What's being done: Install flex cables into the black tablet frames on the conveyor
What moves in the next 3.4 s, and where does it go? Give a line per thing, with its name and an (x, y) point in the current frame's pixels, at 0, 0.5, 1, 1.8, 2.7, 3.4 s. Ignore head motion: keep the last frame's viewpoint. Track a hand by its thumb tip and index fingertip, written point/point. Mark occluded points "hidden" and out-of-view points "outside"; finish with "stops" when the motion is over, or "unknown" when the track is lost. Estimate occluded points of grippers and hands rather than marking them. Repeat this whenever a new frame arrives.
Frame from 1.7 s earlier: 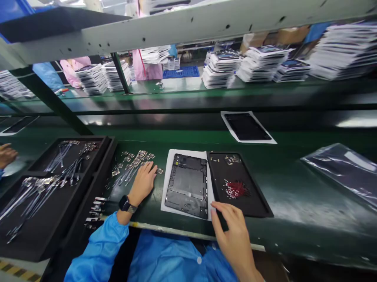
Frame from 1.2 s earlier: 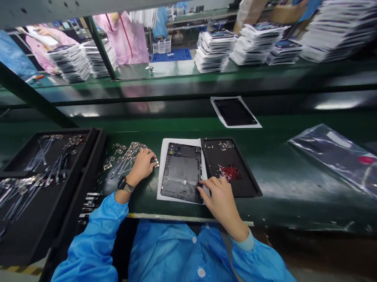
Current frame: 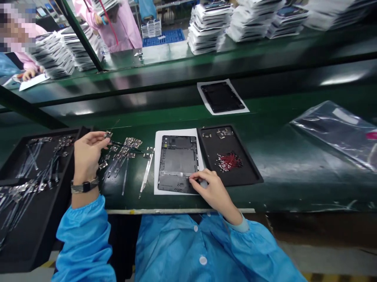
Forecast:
flex cable with small circuit board: (107, 138) (85, 141) (189, 165) (192, 166) (194, 164) (196, 165)
left hand: (113, 140)/(109, 135) (96, 143)/(83, 139) (184, 178)/(178, 172) (188, 179)/(183, 176) stops

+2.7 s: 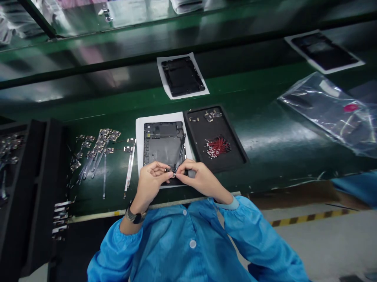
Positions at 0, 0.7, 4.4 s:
flex cable with small circuit board: (179, 155) (181, 155) (91, 85)
left hand: (174, 173)/(169, 169) (175, 175)/(170, 170) (129, 154)/(136, 143)

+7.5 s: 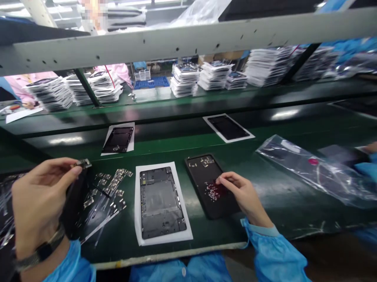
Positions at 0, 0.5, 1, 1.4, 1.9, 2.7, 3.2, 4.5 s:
flex cable with small circuit board: hidden (145, 197) (152, 199) (154, 202) (154, 203) (155, 204) (155, 204) (178, 197)
tiny red-wired component: (217, 182) (191, 185) (164, 188) (164, 190) (164, 192) (164, 193) (164, 192) (172, 209)
right hand: (218, 178)/(218, 181) (193, 174)/(195, 175) (163, 189)/(167, 192) (163, 192)/(166, 194) (164, 194)/(166, 197) (164, 194)/(165, 196) (164, 193)/(164, 194) (173, 208)/(173, 213)

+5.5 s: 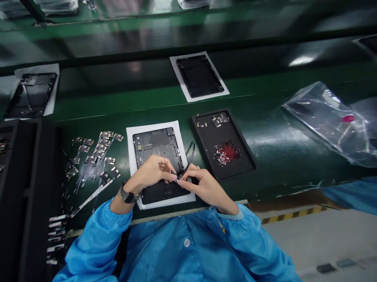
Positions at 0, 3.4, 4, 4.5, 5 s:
black tablet frame on white sheet: (160, 163) (127, 66) (103, 78) stops
black tablet frame on white sheet: (199, 75) (165, 165) (162, 157) stops
flex cable with small circuit board: (187, 164) (128, 75) stops
flex cable with small circuit board: hidden hidden (105, 183) (100, 176) (124, 179)
left hand: (180, 180)/(174, 175) (120, 50)/(122, 53) (111, 181)/(106, 171) (96, 173)/(100, 170) (120, 172)/(124, 167)
right hand: (177, 180)/(179, 185) (190, 175)/(187, 175) (244, 177)/(239, 172) (224, 177)/(217, 179) (178, 174)/(182, 178)

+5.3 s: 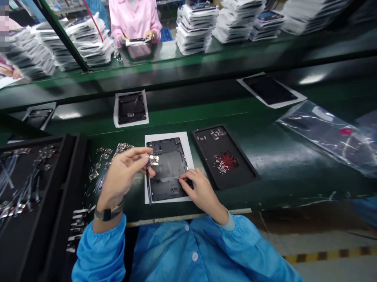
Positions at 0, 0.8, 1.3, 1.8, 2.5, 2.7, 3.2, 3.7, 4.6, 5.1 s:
flex cable with small circuit board: (149, 171) (172, 166) (178, 172) (176, 166) (178, 170) (178, 170) (179, 169) (178, 170) (182, 171) (183, 171)
left hand: (151, 157)/(152, 152) (176, 182)/(170, 181) (181, 184)/(178, 188) (171, 181)/(168, 173) (180, 184)/(175, 180) (180, 185)/(174, 182) (180, 185)/(174, 182) (180, 185)/(174, 180) (183, 187)/(176, 183) (186, 189)/(178, 186)
right hand: (182, 179)/(181, 183) (181, 182)/(179, 184) (181, 184)/(179, 190) (180, 185)/(179, 189) (181, 187)/(180, 192) (180, 187)/(179, 192) (180, 188)/(180, 192) (180, 188)/(180, 193) (180, 190)/(182, 193) (182, 191)/(183, 193)

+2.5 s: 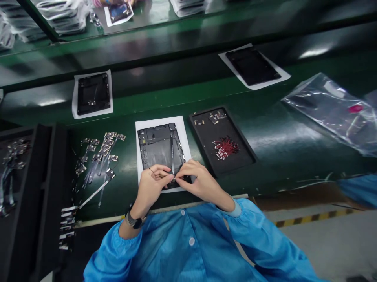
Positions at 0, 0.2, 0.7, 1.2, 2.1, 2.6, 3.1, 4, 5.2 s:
left hand: (175, 175)/(170, 171) (175, 176)/(169, 172) (175, 176)/(169, 172) (175, 176)/(168, 171) (178, 178)/(170, 174) (182, 180)/(173, 176) (183, 181)/(172, 176) (182, 180)/(174, 176) (178, 179)/(177, 181)

